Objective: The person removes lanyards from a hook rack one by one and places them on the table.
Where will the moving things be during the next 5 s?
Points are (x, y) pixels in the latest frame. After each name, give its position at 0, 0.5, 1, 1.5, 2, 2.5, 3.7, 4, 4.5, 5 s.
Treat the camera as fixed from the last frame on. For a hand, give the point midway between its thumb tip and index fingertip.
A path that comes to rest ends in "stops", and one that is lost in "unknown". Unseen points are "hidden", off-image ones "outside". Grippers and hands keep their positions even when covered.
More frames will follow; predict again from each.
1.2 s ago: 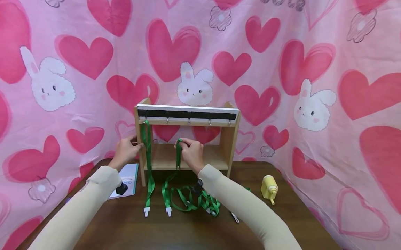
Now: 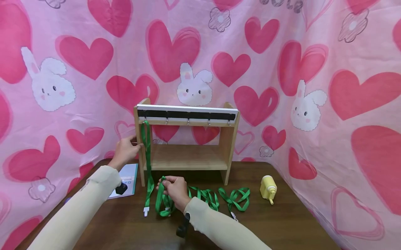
right hand: (159, 182) (162, 182) (161, 184) (160, 184) (161, 185) (159, 174) (151, 126) (147, 121) (142, 122) (139, 122)

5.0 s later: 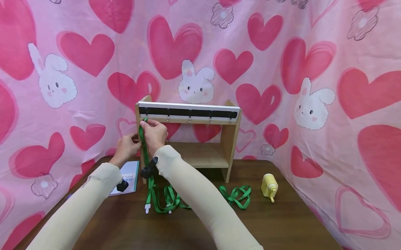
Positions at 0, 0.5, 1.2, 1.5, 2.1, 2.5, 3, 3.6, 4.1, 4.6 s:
green lanyard with white clip: (148, 162) (149, 174) (151, 166) (149, 164) (163, 168) (154, 185) (143, 195) (146, 200) stops
right hand: (140, 120) (138, 120) (142, 122) (141, 123) (155, 135) (148, 163) (138, 183) (147, 188) (144, 189) (148, 178)

